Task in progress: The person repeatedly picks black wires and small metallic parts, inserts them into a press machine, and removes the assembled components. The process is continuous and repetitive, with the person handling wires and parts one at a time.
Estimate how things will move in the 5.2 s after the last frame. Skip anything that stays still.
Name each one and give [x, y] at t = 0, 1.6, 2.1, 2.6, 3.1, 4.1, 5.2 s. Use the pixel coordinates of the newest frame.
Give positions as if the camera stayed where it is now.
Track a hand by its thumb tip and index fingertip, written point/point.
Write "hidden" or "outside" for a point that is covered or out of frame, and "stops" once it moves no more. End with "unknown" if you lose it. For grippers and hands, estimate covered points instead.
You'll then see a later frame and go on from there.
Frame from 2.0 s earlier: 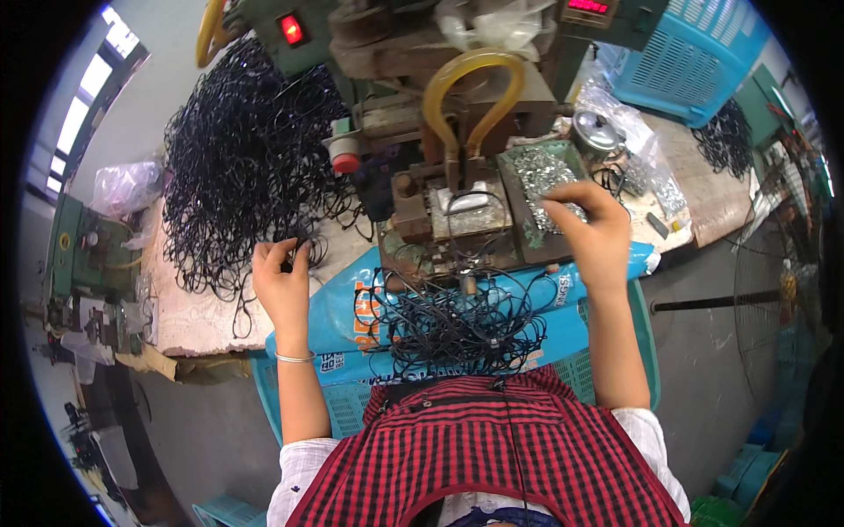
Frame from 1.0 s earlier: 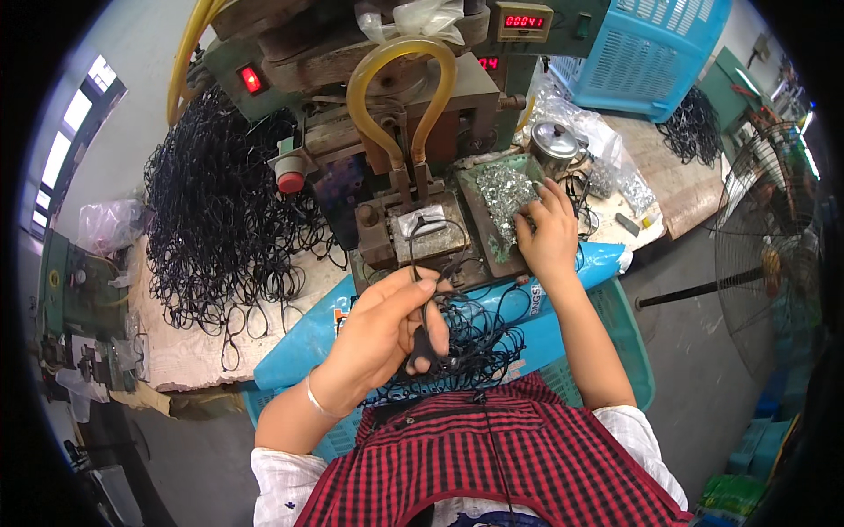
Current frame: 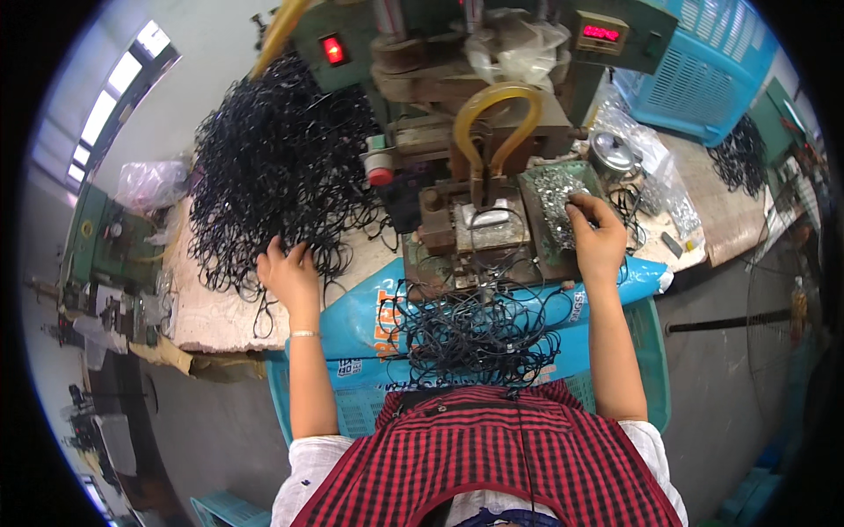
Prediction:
black looped cord: hidden hidden hidden hidden hidden [429, 311] [503, 264]
left hand: [307, 252]/[302, 245] [504, 287]/[497, 296] [498, 291]/[488, 301] [488, 287]/[499, 283] [455, 299]/[467, 249] [445, 300]/[431, 300] [488, 316]/[505, 299]
right hand: [575, 211]/[577, 204] [575, 226]/[579, 223] [586, 205]/[589, 202] [558, 208]/[558, 198] [572, 201]/[575, 193] [481, 205]/[496, 161] [583, 213]/[588, 209]

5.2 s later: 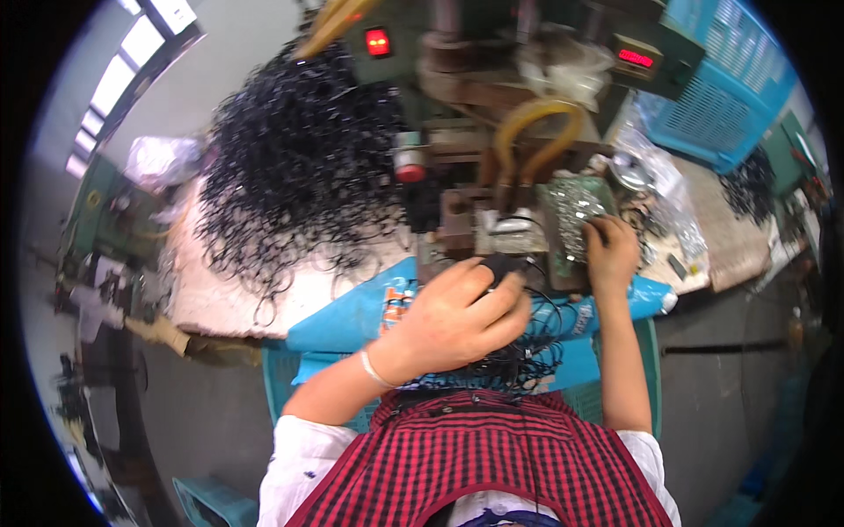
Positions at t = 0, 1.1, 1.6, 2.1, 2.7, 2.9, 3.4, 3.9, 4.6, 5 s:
black looped cord: [517, 270] [496, 251] hidden hidden hidden hidden hidden hidden hidden hidden
black looped cord: hidden [338, 237] [361, 209] [495, 282] [503, 258] [503, 258] [493, 251] hidden hidden hidden
black looped cord: hidden hidden hidden hidden hidden hidden [358, 234] [351, 146] [512, 278] [507, 260]
left hand: [498, 320]/[517, 305] [329, 218]/[332, 216] [420, 222]/[429, 210] [497, 259]/[515, 283] [341, 236]/[336, 228] [342, 249]/[340, 229] [354, 221]/[365, 220] [378, 155]/[391, 132] [510, 259]/[534, 281] [346, 242]/[343, 236]
right hand: [593, 228]/[598, 224] [519, 206]/[533, 166] [543, 234]/[550, 191] [599, 216]/[603, 211] [594, 232]/[597, 223] [583, 227]/[584, 219] [520, 210]/[535, 174] [509, 219]/[530, 172] [590, 230]/[599, 230] [599, 224]/[601, 221]

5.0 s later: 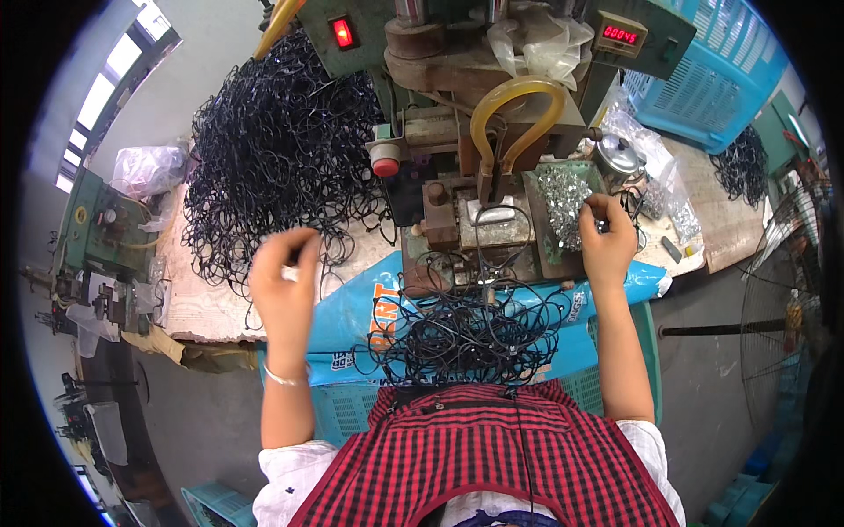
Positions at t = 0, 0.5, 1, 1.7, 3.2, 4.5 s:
black looped cord: hidden [309, 216] [297, 225] [491, 253] [476, 241] hidden
black looped cord: hidden hidden hidden hidden [325, 236] [490, 256]
left hand: [322, 246]/[319, 240] [312, 200]/[309, 214] [292, 220]/[281, 211] [485, 307]/[490, 304] [297, 226]/[304, 216] [455, 301]/[461, 292]
right hand: [584, 207]/[586, 203] [569, 220]/[571, 210] [486, 200]/[507, 153] [578, 210]/[584, 205] [496, 200]/[508, 159] [574, 208]/[578, 204]

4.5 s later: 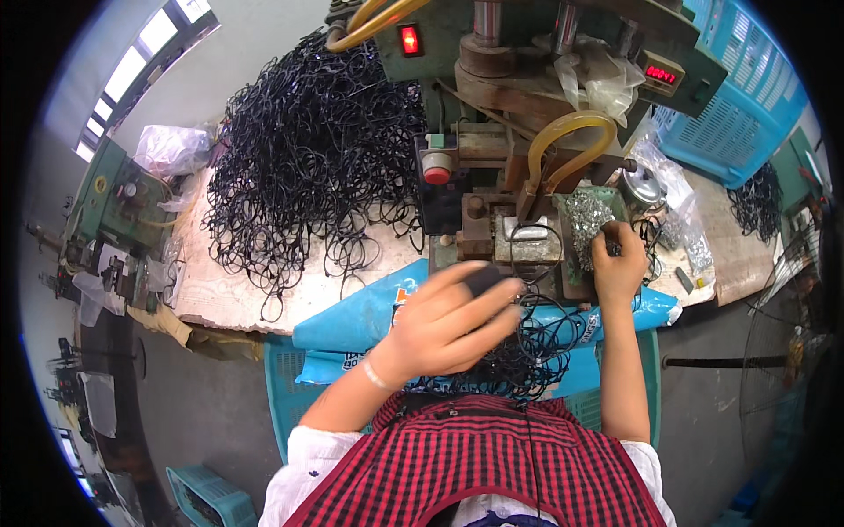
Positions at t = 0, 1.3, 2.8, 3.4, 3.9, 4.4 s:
black looped cord: hidden [305, 252] [523, 264] [517, 250] hidden hidden
black looped cord: hidden hidden hidden [519, 319] [533, 296] [563, 272]
left hand: [488, 310]/[496, 302] [294, 258]/[284, 246] [479, 386]/[486, 355] [515, 315]/[527, 309] [514, 323]/[533, 319] [520, 311]/[547, 298]
right hand: [601, 233]/[606, 229] [520, 215]/[536, 175] [621, 243]/[623, 235] [532, 216]/[551, 177] [598, 246]/[605, 232] [586, 241]/[598, 233]

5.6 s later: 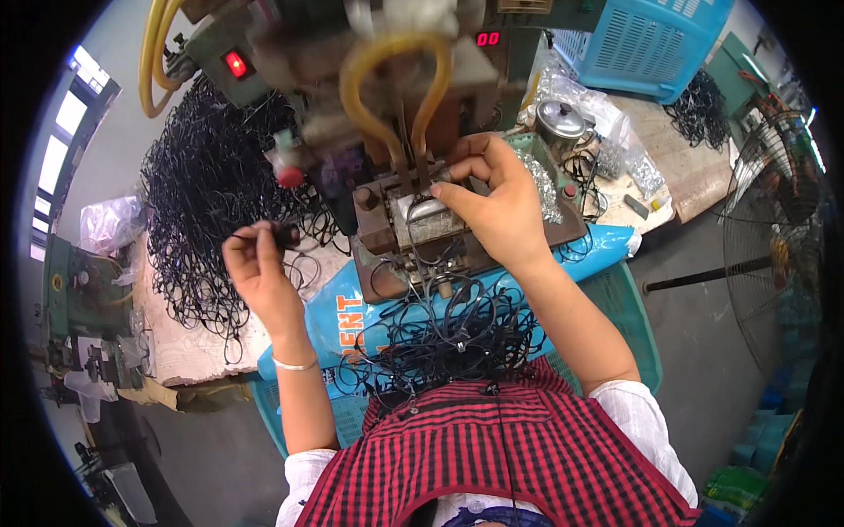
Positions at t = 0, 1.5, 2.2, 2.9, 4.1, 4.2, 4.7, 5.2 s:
black looped cord: [269, 235] [444, 243] [422, 240] hidden hidden hidden hidden hidden
black looped cord: hidden hidden [267, 262] [434, 264] [434, 242] [434, 242] [421, 254] hidden
black looped cord: hidden [296, 281] [296, 281] [296, 281] [281, 278] [284, 264] [245, 207] [432, 242]
left hand: [260, 236]/[255, 235] [254, 274]/[247, 273] [264, 264]/[258, 259] [416, 285]/[421, 286] [269, 253]/[268, 263] [268, 235]/[268, 243] [239, 215]/[231, 202] [423, 281]/[432, 278]
right hand: [436, 191]/[448, 162] [525, 183]/[527, 173] [435, 190]/[443, 148] [528, 200]/[533, 190] [526, 207]/[523, 197] [486, 198]/[482, 182] [422, 195]/[444, 138] [526, 193]/[534, 187]

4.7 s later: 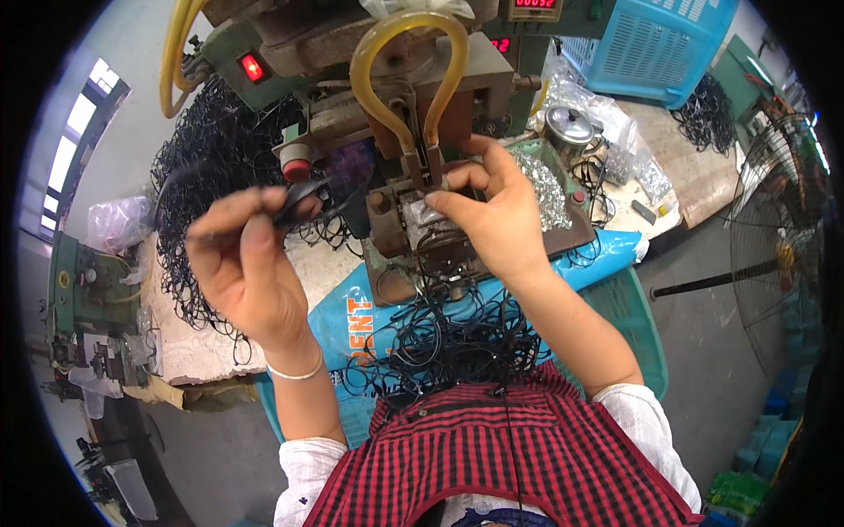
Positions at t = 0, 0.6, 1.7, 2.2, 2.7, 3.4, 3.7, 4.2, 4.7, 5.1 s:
black looped cord: [257, 211] [441, 246] [436, 246] [420, 246] hidden hidden hidden hidden hidden hidden
black looped cord: hidden hidden [281, 276] [249, 248] [408, 261] [455, 242] [455, 242] [433, 241] hidden hidden
black looped cord: hidden hidden hidden hidden hidden hidden hidden [254, 251] [315, 275] [446, 238]
left hand: [253, 219]/[244, 206] [432, 284]/[441, 282] [292, 286]/[286, 280] [234, 256]/[217, 243] [399, 283]/[382, 288] [274, 257]/[255, 252] [254, 178]/[244, 180] [253, 244]/[257, 252] [300, 280]/[304, 275] [464, 286]/[457, 277]
right hand: [431, 200]/[452, 144] [532, 198]/[541, 191] [528, 202]/[529, 193] [434, 197]/[445, 157] [534, 204]/[539, 186] [548, 198]/[547, 190] [531, 192]/[531, 184] [448, 194]/[456, 154] [458, 229]/[457, 165] [530, 191]/[535, 185]

